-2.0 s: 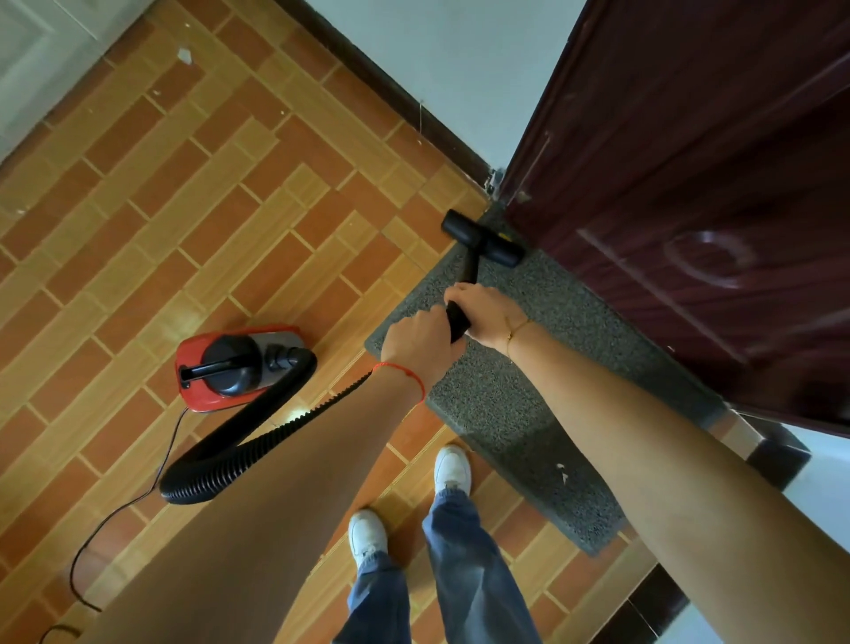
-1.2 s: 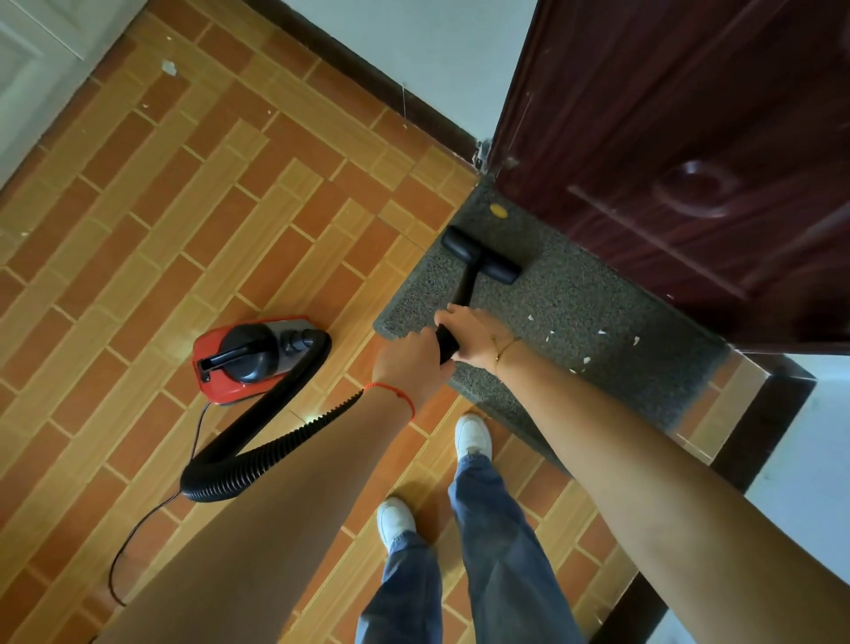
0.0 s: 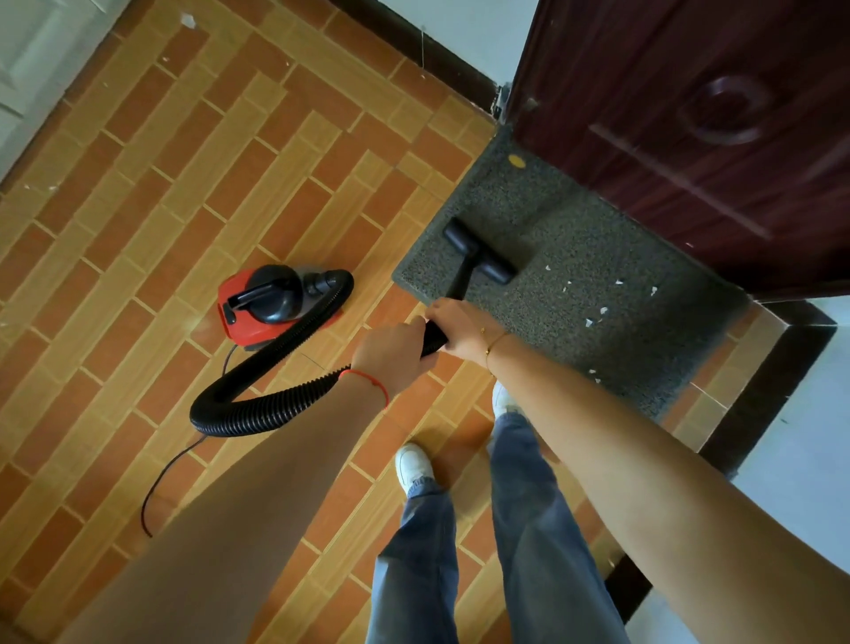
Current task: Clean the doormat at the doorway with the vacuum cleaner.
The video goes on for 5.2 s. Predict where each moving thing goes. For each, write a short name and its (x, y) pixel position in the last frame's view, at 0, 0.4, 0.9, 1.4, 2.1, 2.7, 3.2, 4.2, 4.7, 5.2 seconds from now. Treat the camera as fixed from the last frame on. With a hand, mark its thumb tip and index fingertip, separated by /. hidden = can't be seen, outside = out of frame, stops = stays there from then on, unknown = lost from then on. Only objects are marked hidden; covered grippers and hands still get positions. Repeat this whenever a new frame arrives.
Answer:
black vacuum cleaner wand with floor nozzle: (461, 280) (539, 195) (589, 148) (580, 197) (529, 344) (523, 371) (608, 294) (675, 201) (634, 268) (575, 365)
left hand: (433, 345)/(417, 332) (525, 257)/(505, 254) (591, 205)/(565, 206) (571, 261)/(548, 257) (503, 407)/(480, 391) (496, 440)/(472, 423) (594, 359)/(568, 349) (659, 277)/(642, 274) (614, 347)/(601, 341) (555, 450)/(536, 435)
right hand: (438, 329)/(433, 329) (519, 252)/(511, 251) (578, 208)/(568, 208) (563, 259)/(551, 252) (493, 391)/(494, 385) (490, 418)/(485, 410) (583, 343)/(566, 340) (651, 257)/(638, 255) (609, 321)/(598, 318) (551, 413)/(547, 411)

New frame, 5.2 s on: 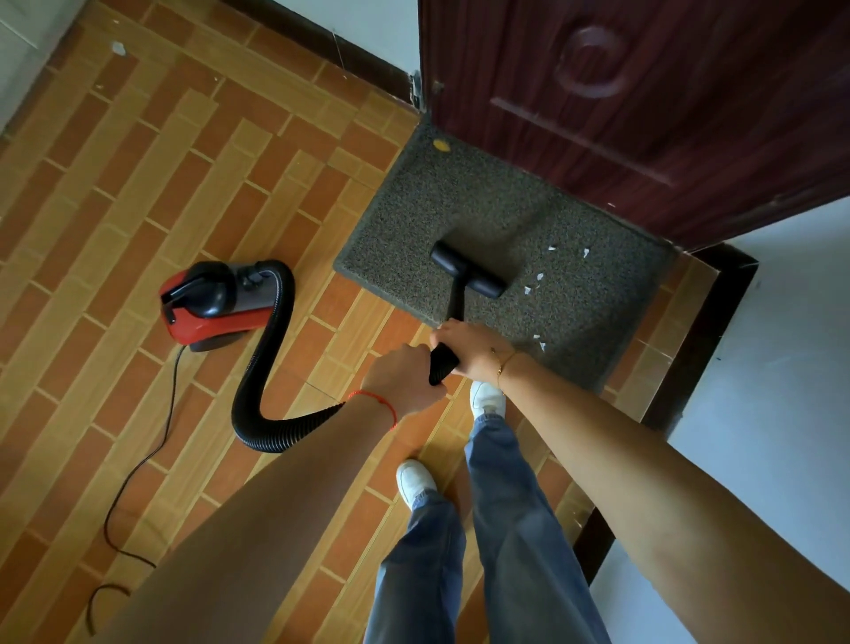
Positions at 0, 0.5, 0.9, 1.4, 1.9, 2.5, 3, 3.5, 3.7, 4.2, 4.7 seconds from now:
black vacuum cleaner wand with floor nozzle: (457, 300) (423, 365) (444, 355) (543, 263) (608, 190) (622, 177) (590, 226) (536, 310) (517, 344) (519, 378) (571, 311)
left hand: (438, 379)/(424, 368) (396, 444)/(382, 432) (416, 430)/(404, 419) (525, 330)/(517, 328) (600, 256)/(586, 249) (622, 240)/(606, 235) (580, 297)/(570, 290) (520, 386)/(505, 379) (498, 419)/(483, 410) (491, 451)/(478, 441) (542, 382)/(527, 373)
right hand: (446, 352)/(443, 351) (410, 409)/(407, 406) (429, 395)/(426, 395) (528, 312)/(526, 312) (597, 244)/(588, 242) (613, 230)/(604, 227) (581, 283)/(566, 278) (523, 359)/(514, 358) (502, 388)/(497, 392) (502, 418)/(494, 418) (553, 352)/(537, 351)

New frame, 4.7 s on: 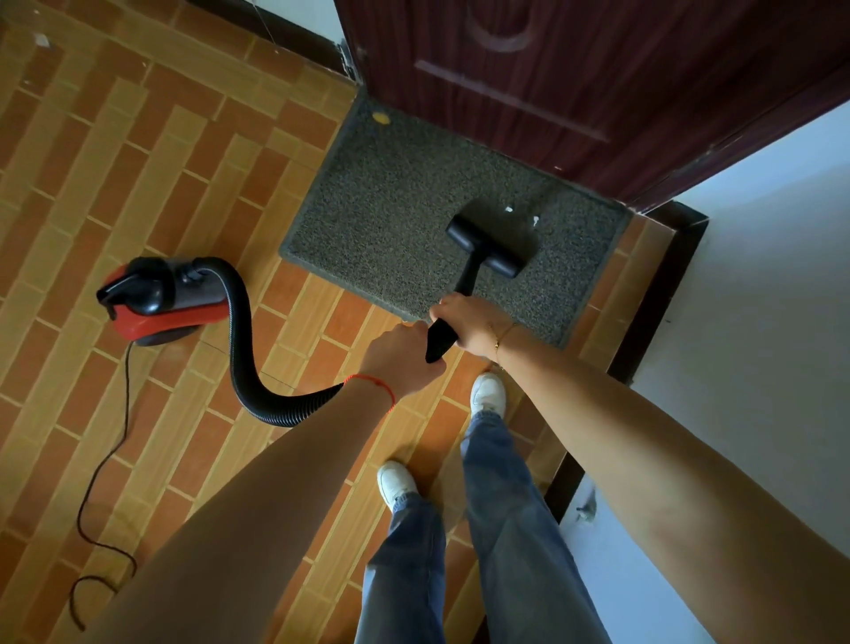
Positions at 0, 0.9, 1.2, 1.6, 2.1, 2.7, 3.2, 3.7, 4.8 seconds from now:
black vacuum cleaner wand with floor nozzle: (467, 277) (516, 185) (482, 230) (412, 318) (353, 383) (403, 329) (478, 214) (507, 151) (404, 323)
left hand: (436, 352)/(422, 344) (483, 256)/(473, 251) (447, 300)/(433, 296) (377, 395)/(362, 385) (313, 467)/(303, 455) (385, 414)/(372, 403) (466, 292)/(454, 286) (495, 229)/(481, 223) (378, 411)/(365, 407)
right hand: (456, 322)/(441, 321) (500, 235)/(484, 234) (468, 278)/(453, 276) (397, 362)/(387, 362) (343, 429)/(330, 432) (409, 378)/(392, 382) (485, 272)/(460, 270) (509, 212)/(488, 210) (396, 376)/(386, 376)

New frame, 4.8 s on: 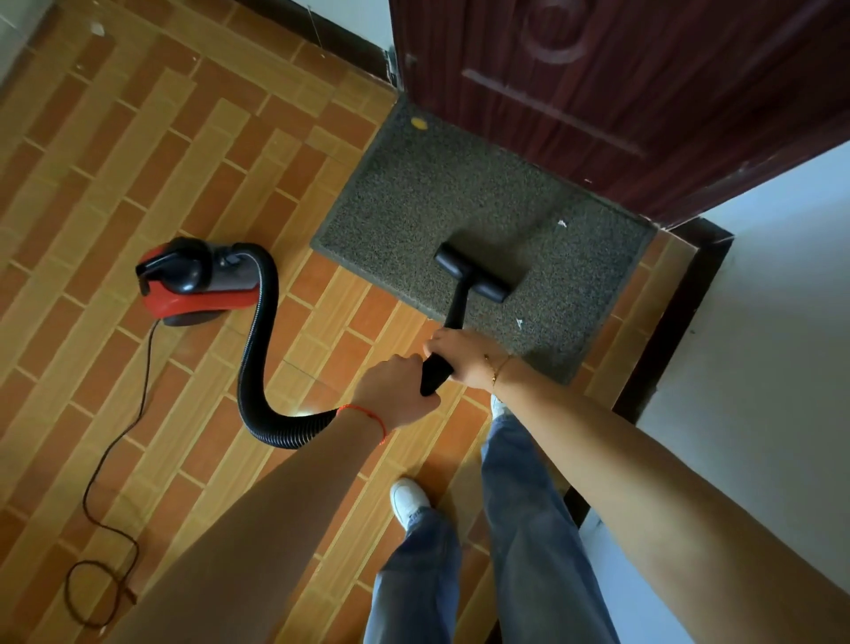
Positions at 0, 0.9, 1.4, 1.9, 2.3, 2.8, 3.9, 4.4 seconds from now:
black vacuum cleaner wand with floor nozzle: (458, 305) (419, 399) (447, 348) (503, 246) (538, 172) (542, 151) (395, 320) (365, 339)
left hand: (432, 387)/(417, 384) (388, 484)/(375, 475) (428, 430)/(412, 420) (489, 324)/(474, 320) (528, 244)/(516, 242) (526, 223)/(518, 223) (357, 390)/(344, 384) (333, 407)/(322, 404)
right hand: (445, 358)/(434, 358) (413, 442)/(397, 438) (448, 395)/(426, 390) (501, 298)/(481, 298) (536, 228)/(518, 229) (527, 218)/(514, 206) (378, 356)/(365, 364) (357, 376)/(344, 379)

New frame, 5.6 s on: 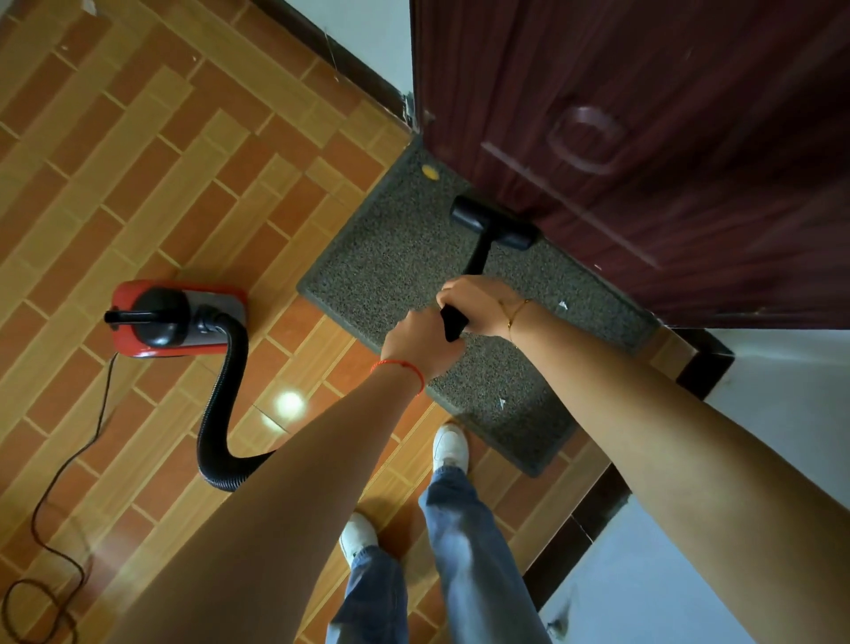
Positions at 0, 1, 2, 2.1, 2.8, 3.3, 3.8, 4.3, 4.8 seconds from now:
black vacuum cleaner wand with floor nozzle: (477, 260) (355, 343) (209, 435) (221, 421) (329, 245) (365, 173) (336, 209) (271, 336) (255, 436)
left hand: (451, 340)/(442, 341) (301, 419)/(288, 415) (143, 517)/(132, 513) (157, 501)/(146, 495) (288, 316)/(278, 317) (329, 242)/(319, 239) (290, 284)/(281, 288) (228, 417)/(214, 417) (206, 520)/(192, 515)
right hand: (458, 309)/(452, 314) (323, 380)/(317, 378) (189, 468)/(179, 466) (202, 453)/(191, 453) (306, 287)/(298, 288) (346, 215)/(334, 219) (307, 256)/(297, 258) (251, 380)/(241, 381) (235, 473)/(228, 473)

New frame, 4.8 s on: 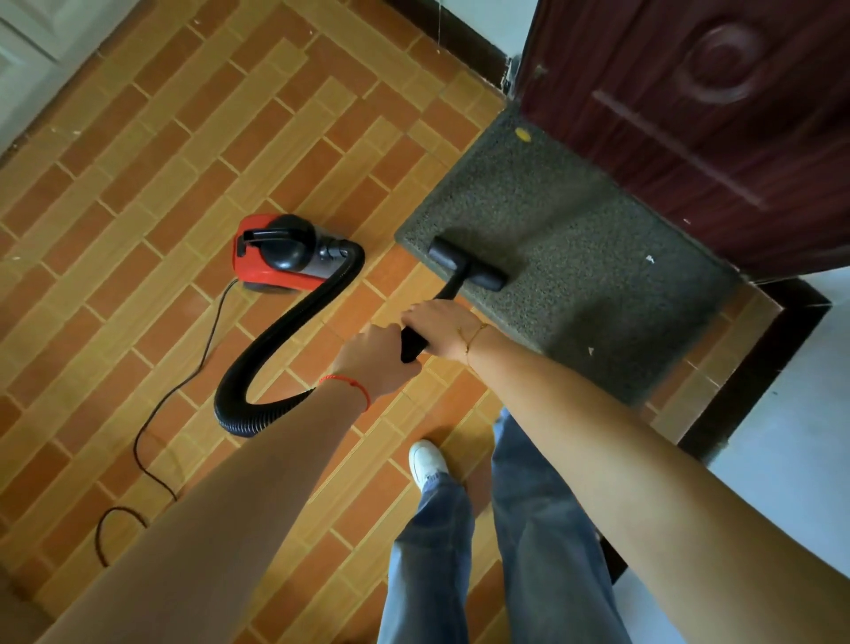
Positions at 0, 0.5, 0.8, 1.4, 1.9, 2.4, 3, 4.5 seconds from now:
black vacuum cleaner wand with floor nozzle: (450, 289) (514, 314) (568, 294) (722, 235) (782, 209) (763, 231) (655, 357) (777, 297)
left hand: (411, 357)/(397, 353) (466, 372)/(453, 362) (528, 353)/(512, 343) (681, 289)/(670, 281) (752, 268)/(731, 255) (725, 284)/(705, 276) (610, 413)/(592, 393) (739, 354)/(718, 340)
right hand: (420, 331)/(413, 332) (478, 345)/(468, 344) (533, 327)/(523, 324) (679, 270)/(668, 267) (745, 252)/(728, 245) (712, 269)/(703, 271) (602, 388)/(607, 392) (729, 334)/(713, 328)

